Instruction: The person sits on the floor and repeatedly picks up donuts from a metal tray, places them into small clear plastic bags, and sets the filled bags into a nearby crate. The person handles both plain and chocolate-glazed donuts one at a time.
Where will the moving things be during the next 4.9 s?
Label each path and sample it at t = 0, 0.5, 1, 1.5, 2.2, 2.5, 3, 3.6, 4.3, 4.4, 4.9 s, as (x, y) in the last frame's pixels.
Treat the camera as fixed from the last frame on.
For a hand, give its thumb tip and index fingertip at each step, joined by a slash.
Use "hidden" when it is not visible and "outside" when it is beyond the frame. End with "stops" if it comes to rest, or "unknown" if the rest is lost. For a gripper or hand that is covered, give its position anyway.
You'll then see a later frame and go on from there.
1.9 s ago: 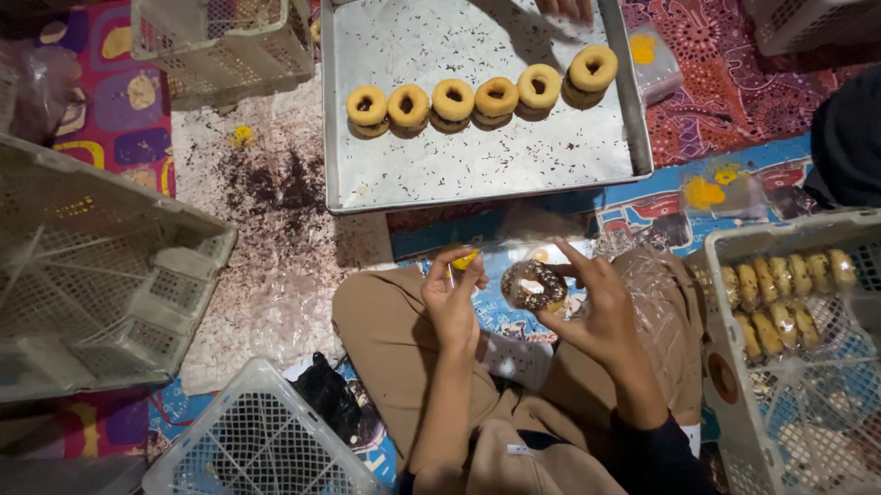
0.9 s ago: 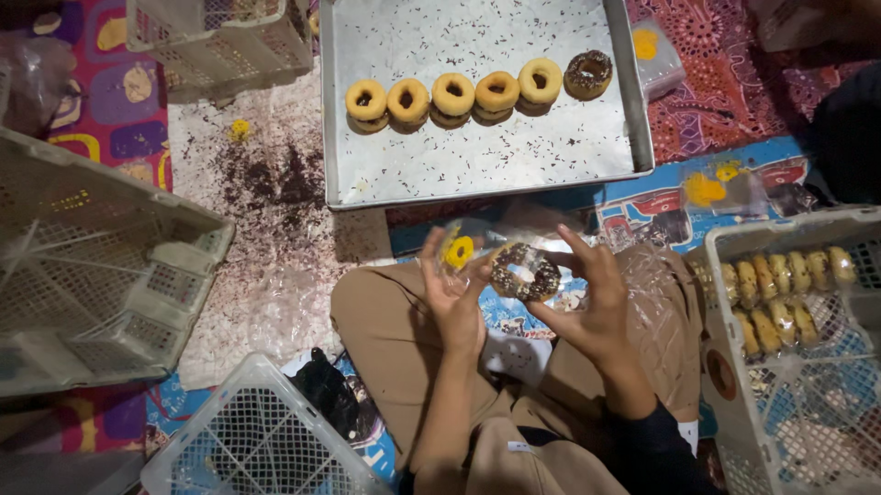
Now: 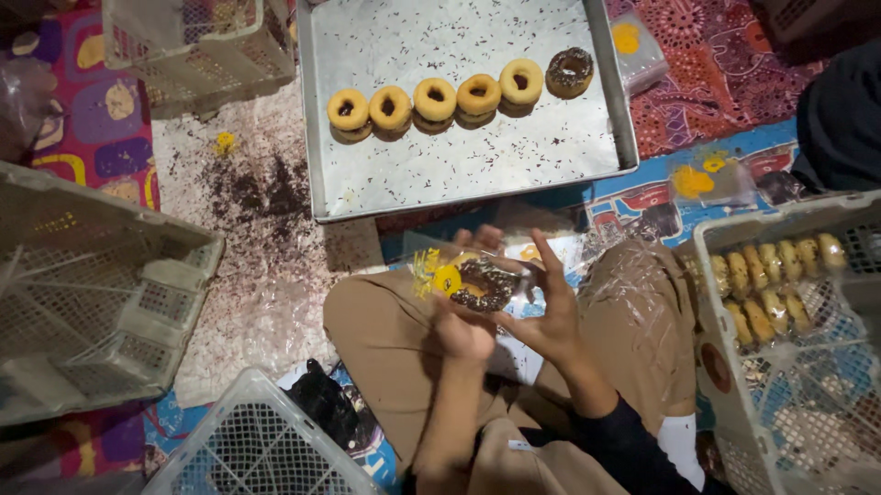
chocolate sprinkle donut: (482, 283) (492, 275) (506, 276) (523, 277) (405, 315) (448, 255) stops
clear plastic bag with yellow logo: (465, 276) (483, 273) (487, 279) (521, 278) (404, 317) (448, 257) stops
clear plastic bag with yellow logo: hidden hidden hidden hidden hidden hidden hidden hidden (542, 254) (557, 261) (413, 212)
left hand: (441, 299)/(468, 239) (503, 276)/(509, 236) (456, 264)/(471, 243) (501, 298)/(499, 288) (383, 312)/(377, 320) (435, 252)/(423, 256) (537, 285)/(532, 272) (523, 303)/(518, 297) (537, 222)/(551, 226) (562, 245)/(570, 237) (370, 203)/(383, 199)
right hand: (493, 313)/(541, 233) (518, 306)/(591, 233) (524, 325)/(496, 270) (524, 290)/(529, 275) (433, 320)/(435, 330) (532, 241)/(536, 236) (529, 235)/(522, 225) (535, 222)/(535, 217) (563, 274)/(541, 251) (562, 286)/(544, 248) (501, 96)/(538, 75)

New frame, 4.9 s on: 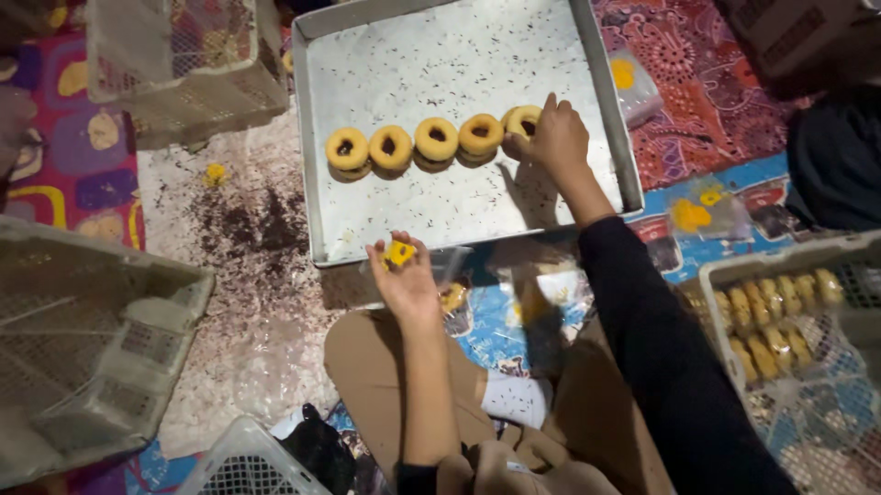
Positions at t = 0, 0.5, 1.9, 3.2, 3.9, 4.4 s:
chocolate sprinkle donut: (452, 296) hidden hidden (684, 324) hidden hidden
clear plastic bag with yellow logo: (453, 300) hidden hidden (660, 328) hidden hidden
chocolate sprinkle donut: (524, 125) (510, 295) (463, 388) (688, 316) hidden hidden
clear plastic bag with yellow logo: (413, 258) (441, 259) (455, 357) (677, 318) hidden hidden
left hand: (369, 250)/(382, 244) (409, 250)/(438, 225) (421, 325)/(433, 321) (574, 353)/(576, 317) (465, 358)/(480, 347) (459, 378)/(464, 358)
right hand: (502, 141)/(541, 121) (508, 315)/(532, 275) (559, 351)/(545, 312) (650, 352)/(683, 309) (824, 287)/(852, 266) (539, 288)/(543, 284)

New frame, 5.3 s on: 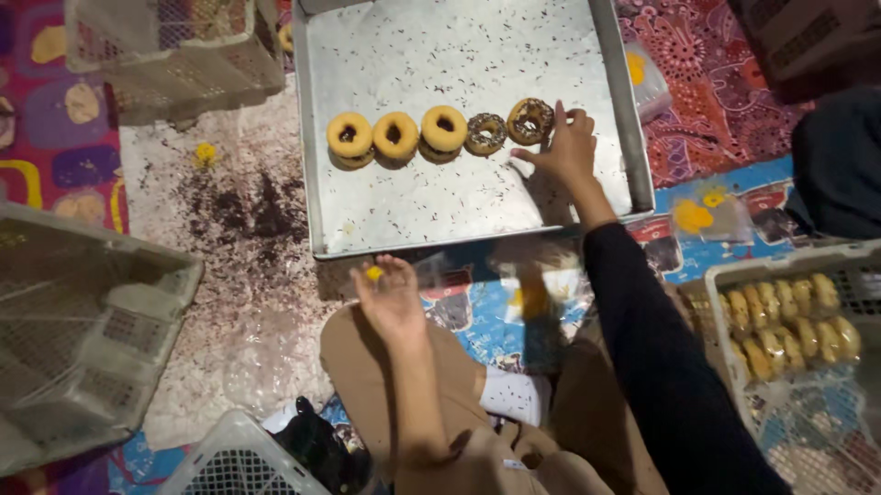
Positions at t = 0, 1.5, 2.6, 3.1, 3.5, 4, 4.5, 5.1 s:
chocolate sprinkle donut: (530, 121) (572, 353) (396, 365) (406, 367) (454, 280) stops
clear plastic bag with yellow logo: (396, 274) (600, 390) (397, 367) (408, 372) (456, 284) stops
chocolate sprinkle donut: (485, 133) (485, 133) (485, 133) (485, 133) (485, 133) (485, 133) (502, 139) (470, 288)
clear plastic bag with yellow logo: hidden hidden hidden hidden (525, 291) (510, 267) (375, 253) (450, 281)
left hand: (356, 273)/(369, 267) (557, 383)/(557, 372) (375, 344)/(373, 349) (383, 360)/(372, 373) (459, 279)/(443, 278) (525, 289)/(521, 266) (337, 253)/(360, 229) (451, 270)/(414, 235)
right hand: (511, 155)/(550, 115) (588, 369)/(580, 355) (417, 365)/(418, 343) (469, 341)/(476, 346) (526, 274)/(529, 273) (505, 334)/(499, 288) (501, 163)/(518, 134) (490, 305)/(492, 277)

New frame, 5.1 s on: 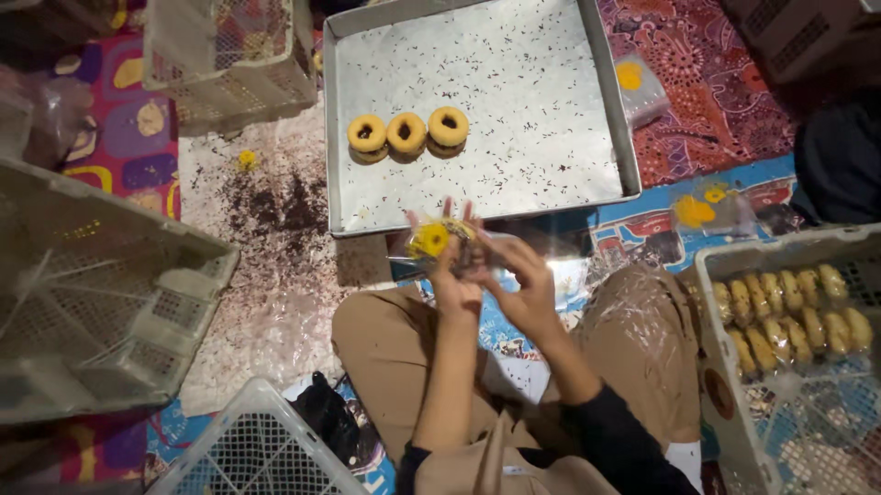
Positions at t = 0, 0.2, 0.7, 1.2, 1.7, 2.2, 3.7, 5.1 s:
chocolate sprinkle donut: (464, 252) (475, 268) (525, 296) (442, 314) (431, 321) (456, 279) stops
clear plastic bag with yellow logo: (446, 243) (471, 272) (518, 299) (444, 299) (431, 325) (456, 283) stops
chocolate sprinkle donut: hidden hidden hidden (449, 140) (449, 140) (449, 140) (420, 260) (448, 334)
clear plastic bag with yellow logo: hidden hidden hidden hidden hidden (533, 286) (400, 254) (449, 323)
left hand: (449, 239)/(419, 212) (441, 257)/(431, 235) (517, 311)/(513, 301) (427, 256)/(426, 261) (411, 312)/(405, 319) (525, 273)/(516, 271) (386, 254)/(384, 199) (423, 283)/(431, 275)
right hand: (479, 262)/(481, 237) (490, 289)/(485, 275) (519, 326)/(524, 306) (484, 291)/(469, 270) (499, 300)/(506, 307) (540, 283)/(536, 281) (431, 283)/(438, 234) (571, 310)/(563, 283)

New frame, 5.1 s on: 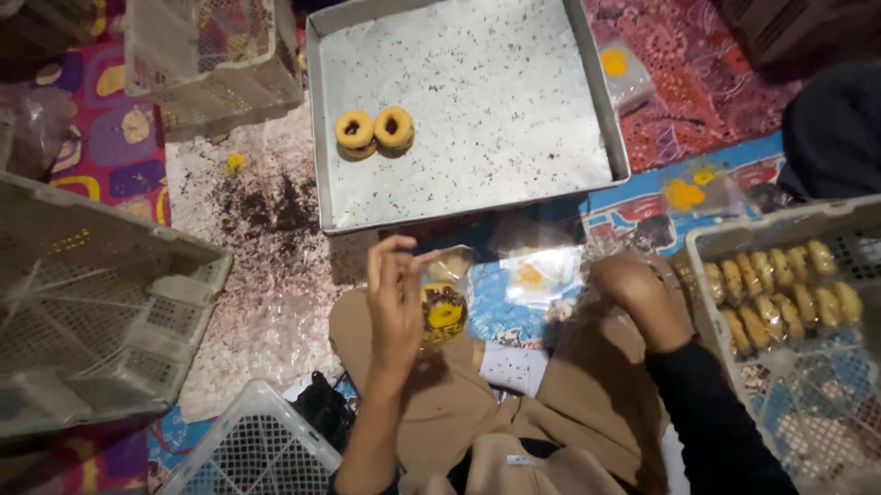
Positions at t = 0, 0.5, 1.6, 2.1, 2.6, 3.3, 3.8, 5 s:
chocolate sprinkle donut: hidden hidden (451, 384) (762, 396) hidden hidden hidden hidden
clear plastic bag with yellow logo: hidden hidden (451, 384) (762, 396) hidden hidden hidden hidden
chocolate sprinkle donut: (449, 264) (449, 264) (448, 362) (780, 386) hidden hidden hidden hidden
clear plastic bag with yellow logo: (449, 268) (449, 268) (447, 363) (779, 386) hidden hidden hidden hidden
chocolate sprinkle donut: (442, 311) (420, 325) (441, 343) (789, 379) hidden hidden hidden hidden
clear plastic bag with yellow logo: (442, 298) (420, 328) (440, 345) (792, 378) hidden hidden hidden hidden
chocolate sprinkle donut: (394, 127) (394, 127) (394, 127) (394, 127) (394, 127) (394, 127) (394, 127) (386, 245)
clear plastic bag with yellow logo: hidden hidden hidden hidden hidden (538, 279) (442, 247) (364, 242)
left hand: (414, 260)/(422, 252) (403, 323)/(396, 328) (484, 401)/(419, 320) (549, 360)/(531, 291) (489, 344)/(484, 303) (473, 330)/(465, 312) (418, 263)/(418, 230) (357, 242)/(367, 204)
right hand: (563, 285)/(554, 259) (447, 326)/(444, 334) (454, 399)/(437, 329) (769, 397)/(802, 371) (765, 326)/(794, 313) (540, 265)/(539, 265) (450, 306)/(432, 258) (413, 274)/(404, 233)

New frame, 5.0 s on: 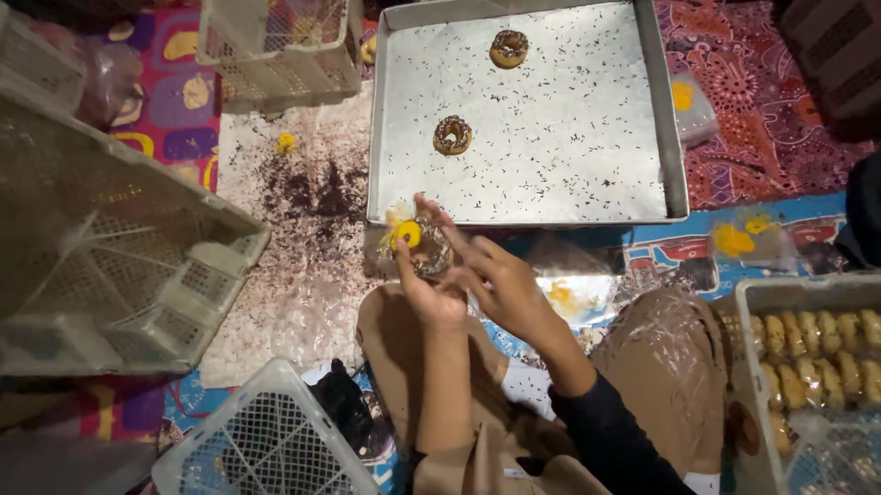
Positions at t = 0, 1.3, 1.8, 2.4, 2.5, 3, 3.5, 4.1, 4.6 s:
chocolate sprinkle donut: (428, 249) (456, 314) (433, 345) (484, 277) stops
clear plastic bag with yellow logo: (413, 242) (459, 305) (434, 349) (483, 282) stops
chocolate sprinkle donut: (452, 135) (452, 135) (452, 135) (452, 135) (452, 135) (451, 140) (604, 222) (604, 308) (576, 292)
clear plastic bag with yellow logo: hidden hidden hidden (564, 292) (579, 305) (356, 274) (541, 273) (569, 280) (570, 283)
left hand: (403, 241)/(416, 205) (442, 268)/(444, 270) (415, 353)/(413, 357) (564, 285)/(566, 289) (585, 307)/(593, 289) (338, 277)/(339, 264) (504, 280)/(513, 281) (544, 277)/(548, 268) (541, 278)/(551, 247)
right hand: (456, 280)/(453, 239) (508, 317)/(498, 276) (493, 331)/(493, 338) (567, 299)/(562, 291) (583, 309)/(576, 290) (447, 163)/(463, 123) (608, 248)/(625, 219) (600, 332)/(629, 307) (583, 326)/(598, 286)

